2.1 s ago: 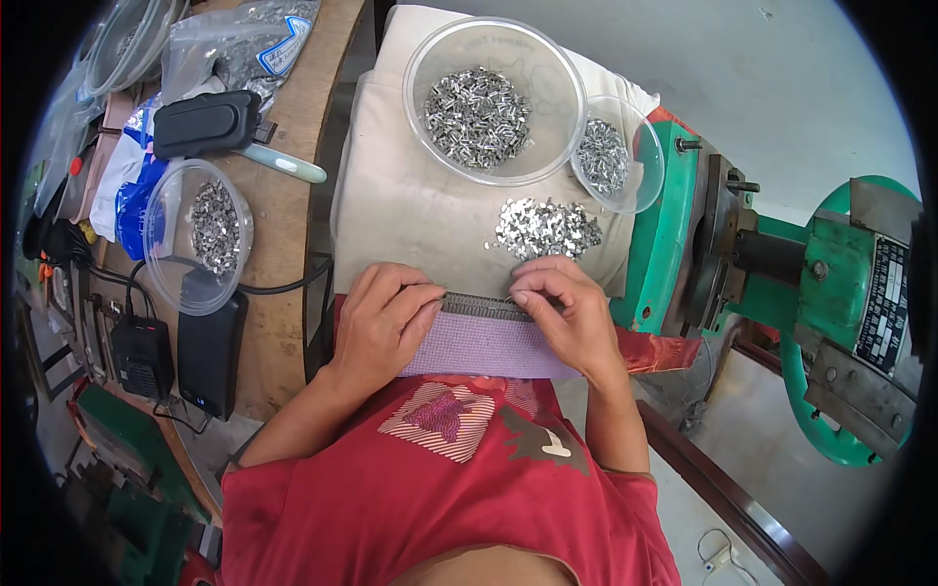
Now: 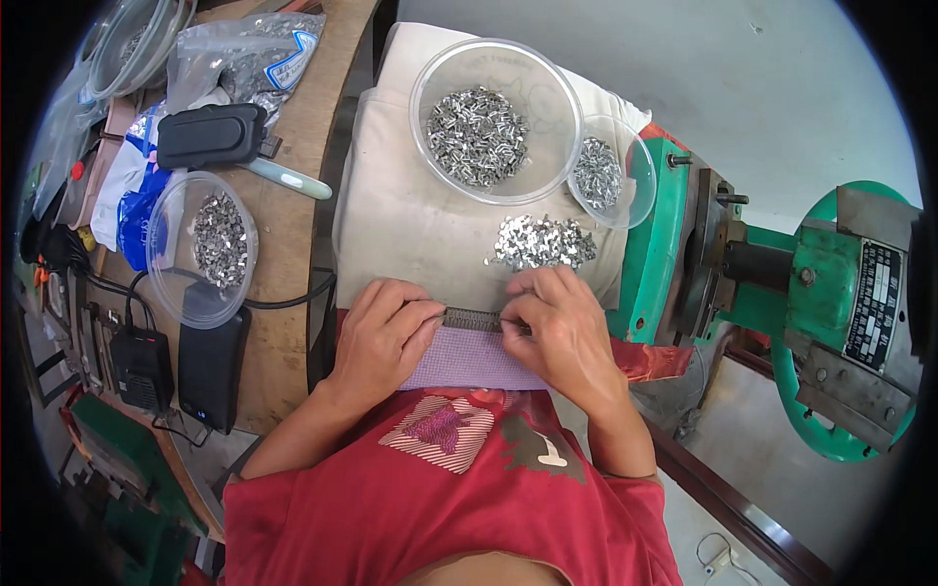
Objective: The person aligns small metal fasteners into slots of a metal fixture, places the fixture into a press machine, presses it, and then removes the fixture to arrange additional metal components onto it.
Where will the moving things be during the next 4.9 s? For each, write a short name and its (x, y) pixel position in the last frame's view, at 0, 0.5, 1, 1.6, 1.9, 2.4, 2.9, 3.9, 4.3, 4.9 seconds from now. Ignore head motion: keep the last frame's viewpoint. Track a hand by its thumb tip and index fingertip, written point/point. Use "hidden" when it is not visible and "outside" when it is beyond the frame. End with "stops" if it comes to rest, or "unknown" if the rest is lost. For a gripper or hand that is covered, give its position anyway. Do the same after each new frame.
slotted metal fixture: (481, 321) (478, 322) (481, 322) (480, 321) (479, 323) (477, 334) (472, 339) (471, 324) stops
left hand: (429, 325)/(433, 308) (428, 325)/(433, 310) (426, 326)/(434, 309) (428, 326)/(434, 310) (432, 336)/(437, 313) (434, 353)/(437, 333) (435, 360)/(437, 343) (421, 334)/(425, 316) stops
right hand: (511, 329)/(512, 320) (505, 329)/(503, 321) (516, 328)/(516, 319) (513, 326)/(518, 317) (515, 313)/(517, 303) (510, 316)/(511, 302) (503, 311)/(508, 303) (552, 290)/(547, 280) (525, 308)/(523, 303) (504, 324)/(510, 313)

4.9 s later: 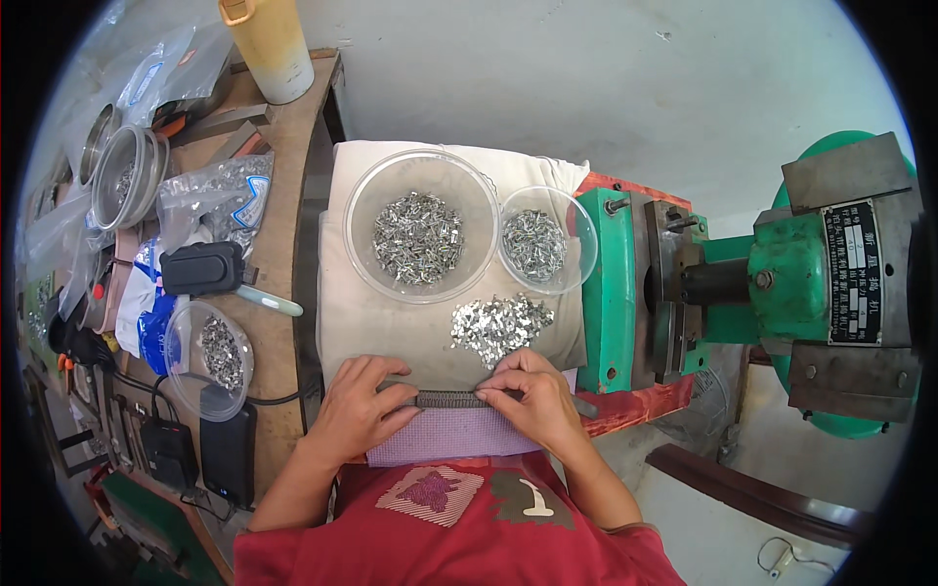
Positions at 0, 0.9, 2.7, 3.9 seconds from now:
left hand: (409, 414)/(407, 395) (411, 393)/(406, 380) (494, 302)/(496, 288) (525, 238)/(520, 235)
right hand: (482, 396)/(486, 386) (556, 289)/(561, 275) (534, 227)/(534, 218) (547, 238)/(532, 220)

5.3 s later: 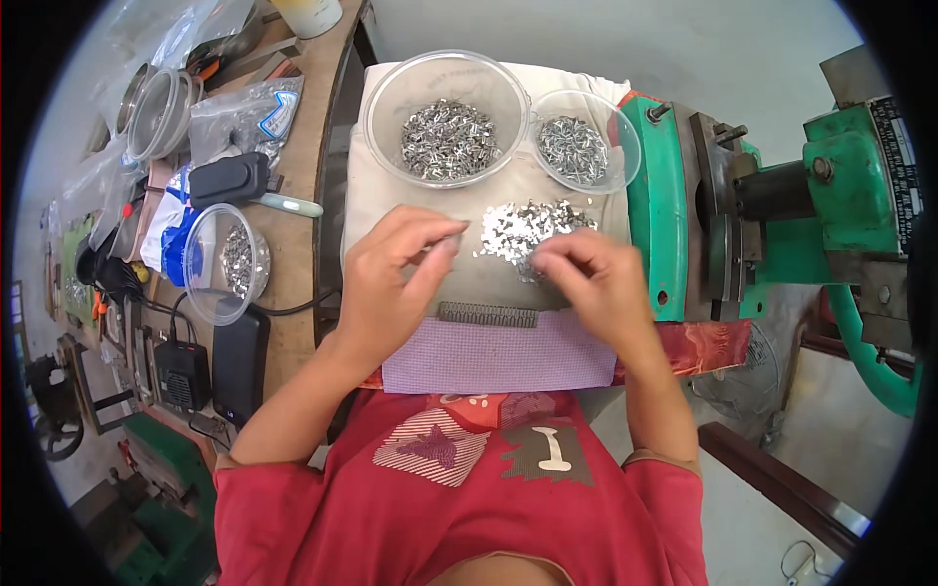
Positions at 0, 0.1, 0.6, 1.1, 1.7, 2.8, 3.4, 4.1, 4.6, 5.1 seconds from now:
left hand: (453, 240)/(466, 221) (437, 254)/(446, 240) (441, 251)/(450, 238) (434, 259)/(441, 248) (438, 263)/(443, 248) stops
right hand: (541, 253)/(541, 248) (513, 282)/(518, 276) (522, 291)/(528, 286) (536, 310)/(539, 302) (531, 315)/(534, 302) (538, 318)/(548, 306) (595, 165)/(604, 160) (530, 297)/(531, 287) (515, 313)/(517, 304) (513, 316)/(512, 303)

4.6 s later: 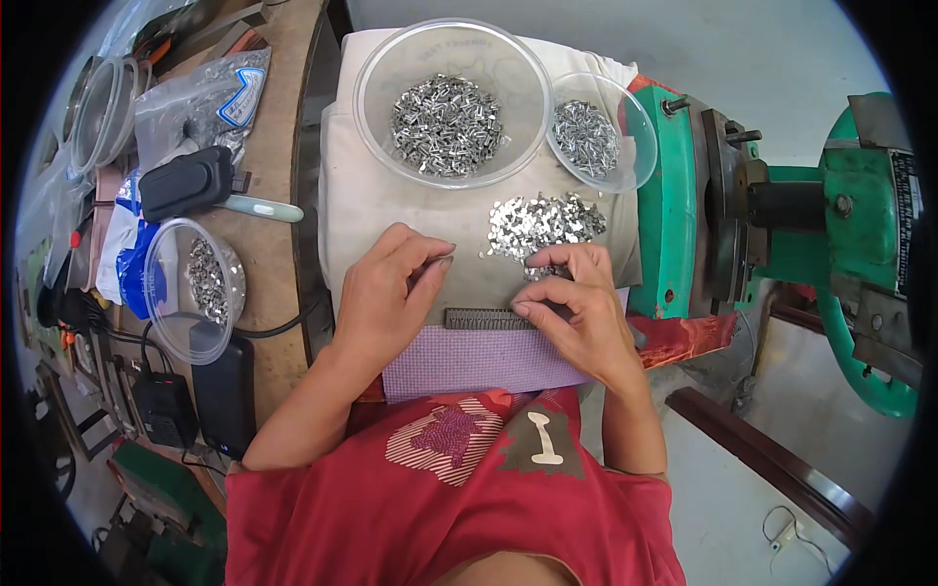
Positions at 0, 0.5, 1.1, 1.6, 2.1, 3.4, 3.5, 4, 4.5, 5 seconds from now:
slotted metal fixture: (494, 319) (494, 319) (494, 319) (494, 319) (494, 319) (486, 314) (488, 315) (488, 336) (515, 329) (738, 306)
flat metal bar: (634, 335) (634, 335) (618, 329) (619, 325) (534, 328) (499, 323) (501, 324) (500, 335) (536, 332) (738, 313)
left hand: (437, 268)/(442, 251) (436, 268)/(440, 251) (418, 258)/(424, 246) (429, 283)/(426, 276) (413, 304)/(402, 308) (435, 329)/(420, 323) (435, 329)/(422, 318) (436, 347)/(439, 322) (451, 326)/(464, 306) (719, 272)/(718, 262)
right hand: (522, 311)/(524, 301) (519, 314)/(518, 301) (606, 351)/(622, 333) (623, 346)/(636, 326) (555, 342)/(567, 321) (522, 339)/(529, 310) (528, 336)/(542, 302) (523, 343)/(538, 327) (543, 334)/(558, 317) (722, 331)/(741, 328)

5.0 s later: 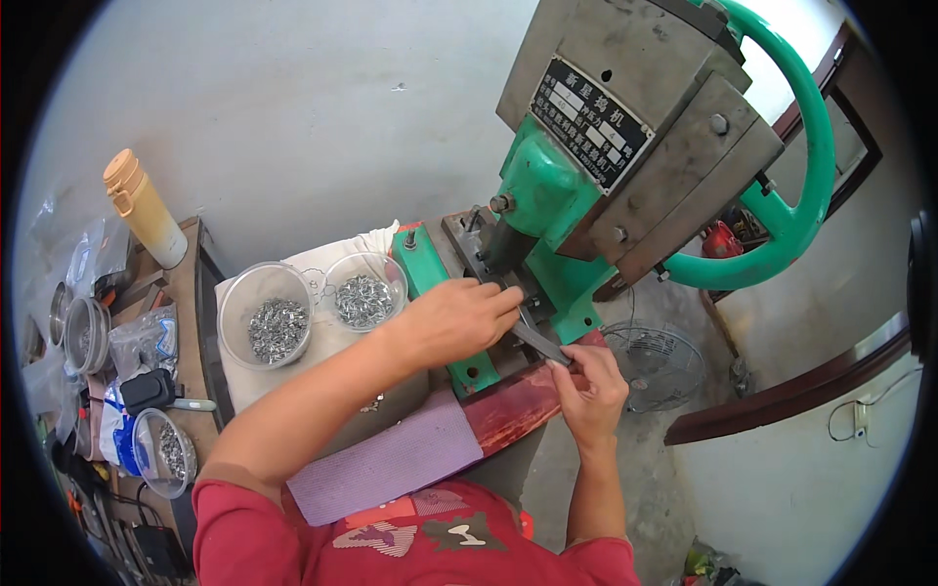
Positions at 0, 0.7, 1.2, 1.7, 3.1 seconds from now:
slotted metal fixture: (533, 338) (533, 340) (533, 357) (510, 308) (513, 311)
flat metal bar: (541, 343) (541, 348) (539, 363) (515, 310) (518, 315)
left hand: (496, 327)/(490, 321) (510, 321)/(504, 315) (513, 348)/(511, 339) (500, 363)/(524, 333) (505, 368)/(489, 291)
right hand: (551, 364)/(564, 350) (541, 367)/(556, 358) (532, 369)/(544, 358) (545, 315)/(546, 301) (717, 313)/(730, 298)

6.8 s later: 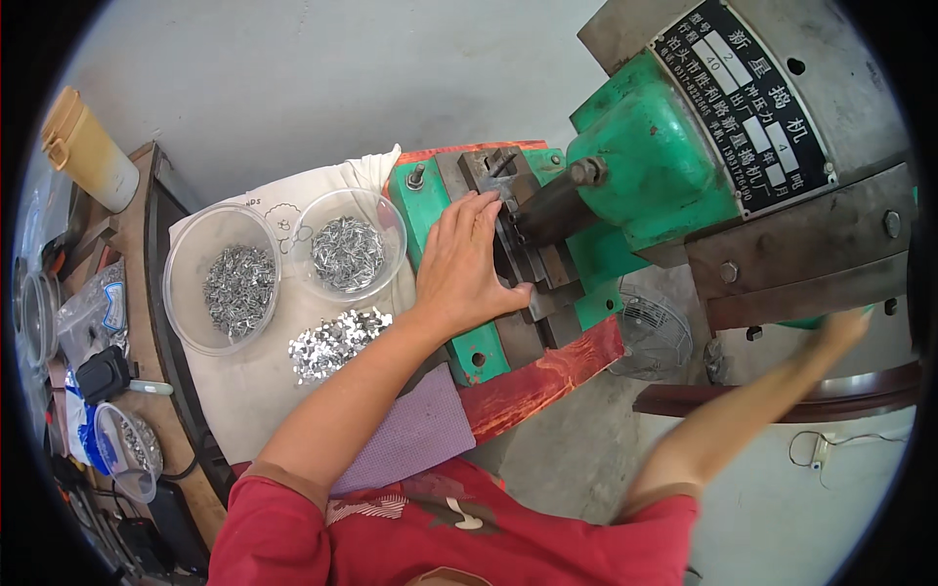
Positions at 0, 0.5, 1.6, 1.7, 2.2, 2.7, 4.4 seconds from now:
slotted metal fixture: (520, 252) (525, 258) (535, 295) (532, 294) (537, 297) (547, 289) (218, 248)
flat metal bar: (526, 256) (531, 262) (539, 300) (538, 299) (542, 302) (554, 296) (238, 275)
left hand: (517, 284)/(498, 198) (520, 296)/(501, 210) (516, 340)/(504, 251) (516, 343)/(503, 251) (523, 344)/(511, 245) (527, 317)/(512, 261) (227, 299)/(219, 264)
right hand: (860, 274)/(865, 266) (876, 279)/(874, 272) (695, 299)/(692, 293) (617, 276)/(600, 289) (567, 276)/(557, 292) (553, 338)/(565, 339) (228, 239)/(232, 222)

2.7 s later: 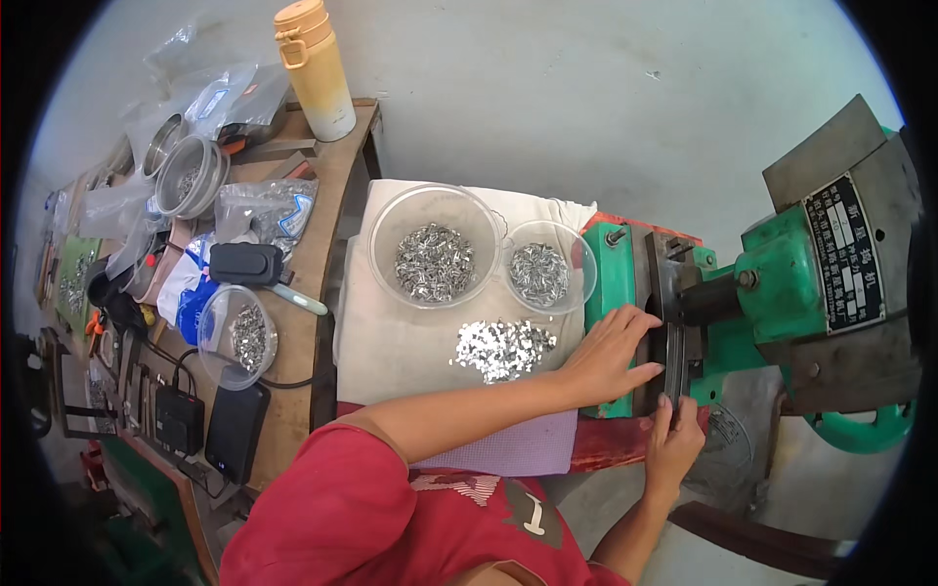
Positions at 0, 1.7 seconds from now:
slotted metal fixture: (671, 359) (429, 219)
flat metal bar: (674, 366) (448, 249)
left hand: (651, 376)/(655, 327) (419, 264)/(421, 232)
right hand: (659, 402)/(667, 406) (455, 217)/(458, 204)

